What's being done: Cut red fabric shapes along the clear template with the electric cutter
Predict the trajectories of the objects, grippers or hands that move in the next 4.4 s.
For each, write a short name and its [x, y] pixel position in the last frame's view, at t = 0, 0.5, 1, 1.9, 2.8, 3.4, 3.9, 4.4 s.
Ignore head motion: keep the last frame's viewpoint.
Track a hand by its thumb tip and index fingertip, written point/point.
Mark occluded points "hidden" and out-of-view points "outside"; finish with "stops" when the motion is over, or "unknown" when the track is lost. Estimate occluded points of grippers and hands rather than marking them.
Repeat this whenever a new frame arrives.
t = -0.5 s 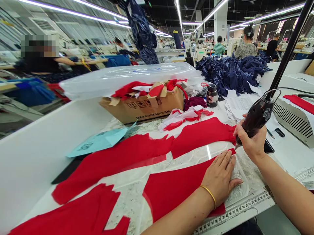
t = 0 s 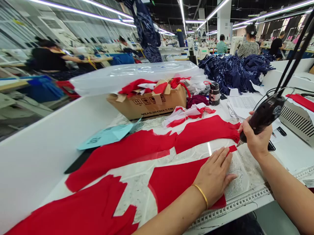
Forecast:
black electric cutter: [257, 132] [258, 155] [259, 157] [261, 162] [257, 166] [246, 171] [197, 174] [182, 182]
left hand: [235, 176]/[232, 156] [213, 204]/[219, 183] [217, 168]/[219, 165] [223, 163]/[222, 155] [223, 189]/[218, 168] [157, 206]/[180, 184] [153, 216]/[172, 195] [157, 214]/[175, 193]

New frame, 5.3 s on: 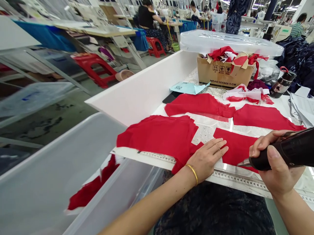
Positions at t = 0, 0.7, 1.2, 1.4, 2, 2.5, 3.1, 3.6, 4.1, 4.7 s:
black electric cutter: [286, 151] [313, 159] outside outside outside [263, 102] [251, 94] [250, 95] [249, 101] [254, 111]
left hand: [211, 155]/[228, 149] [209, 154]/[227, 147] [208, 154]/[227, 147] [208, 154]/[228, 146] [210, 158]/[229, 151] [217, 163]/[231, 153] [231, 155]/[232, 143] [234, 156]/[231, 143] [234, 154]/[231, 143] [230, 171]/[231, 160]
right hand: [268, 144]/[274, 136] [299, 150]/[305, 140] [292, 149]/[299, 144] [306, 153]/[313, 143] outside [239, 103]/[246, 101] [230, 96]/[235, 94] [227, 99]/[233, 95] [224, 105]/[231, 103] [231, 112]/[238, 106]

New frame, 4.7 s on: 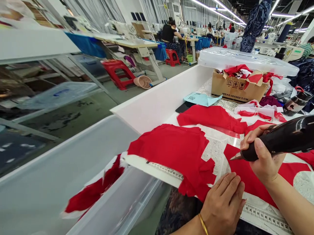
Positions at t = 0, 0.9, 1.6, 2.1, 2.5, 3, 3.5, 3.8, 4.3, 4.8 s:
black electric cutter: [281, 138] [284, 162] [295, 127] [304, 130] [312, 134] outside outside outside outside outside
left hand: [244, 198]/[245, 184] [239, 202]/[243, 191] [247, 174]/[248, 165] [249, 175]/[250, 166] [253, 181]/[256, 172] [263, 187]/[266, 178] [281, 195]/[280, 186] [281, 194]/[282, 185] [280, 195]/[280, 185] [282, 200]/[285, 189]
right hand: [253, 136]/[260, 129] [263, 159]/[269, 153] [268, 125]/[272, 120] [273, 127]/[277, 123] [282, 130]/[282, 130] [301, 136]/[303, 136] outside outside outside outside

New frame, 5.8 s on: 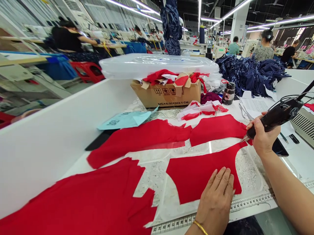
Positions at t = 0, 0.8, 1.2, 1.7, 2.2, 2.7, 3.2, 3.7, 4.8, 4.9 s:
black electric cutter: [274, 118] hidden hidden hidden hidden hidden [258, 125] stops
clear plastic template: [208, 175] [218, 161] [204, 152] [204, 152] [204, 152] [204, 152] [201, 163] [203, 170] [218, 181] [218, 181]
red fabric piece: [204, 175] [204, 175] [208, 188] [163, 228] outside outside [91, 215] [68, 219] stops
red fabric piece: [216, 129] [216, 129] [216, 129] [216, 129] [216, 129] [216, 129] [216, 129] [216, 129] [208, 161] [202, 170]
left hand: [229, 186]/[233, 175] [189, 161]/[191, 157] [183, 189]/[181, 190] outside outside outside outside/[32, 223] [181, 164]/[190, 155] [177, 204]/[186, 199] [167, 219]/[174, 216]

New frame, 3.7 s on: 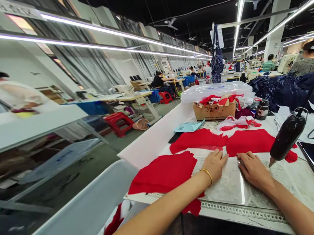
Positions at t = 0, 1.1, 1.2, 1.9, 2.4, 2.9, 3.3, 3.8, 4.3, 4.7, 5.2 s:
clear plastic template: [235, 178] [252, 179] stops
red fabric piece: [253, 142] [242, 166] [237, 173] [233, 178] [233, 178] [239, 179] [241, 181] [242, 181] [242, 181] [241, 176] [243, 174]
left hand: [219, 164]/[226, 159] [220, 188]/[226, 188] [213, 195]/[217, 196] [227, 148]/[224, 145] [231, 133]/[230, 133] [245, 201]/[244, 177] [242, 208]/[243, 180] [267, 226]/[262, 188] [270, 225]/[262, 187] [269, 212]/[260, 179] [261, 216]/[253, 182]
right hand: [241, 163]/[236, 161] [263, 179]/[258, 184] [270, 179]/[266, 183] [288, 158]/[283, 160] [281, 163]/[282, 167] [287, 188]/[294, 188] [291, 191]/[298, 194] unknown

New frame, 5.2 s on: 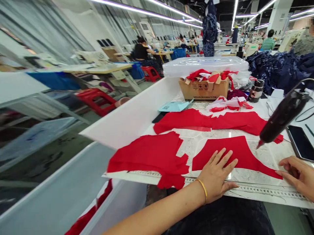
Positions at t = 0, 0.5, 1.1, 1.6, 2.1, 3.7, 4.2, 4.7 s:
black electric cutter: [284, 116] [284, 116] [284, 116] [284, 116] [284, 116] outside hidden hidden
clear plastic template: [235, 160] [225, 155] [223, 156] [224, 154] [232, 157] [229, 157] stops
left hand: [239, 188]/[237, 161] [207, 136]/[205, 135] [210, 138]/[211, 139] [194, 136]/[194, 140] [202, 156]/[206, 160] [284, 215]/[280, 178] [283, 215]/[280, 178] [255, 180]/[251, 153]
right hand: [278, 169]/[280, 169] [251, 168]/[253, 167] [219, 137]/[215, 136] [250, 152]/[247, 151] [279, 168]/[273, 164] [296, 139]/[303, 138] unknown

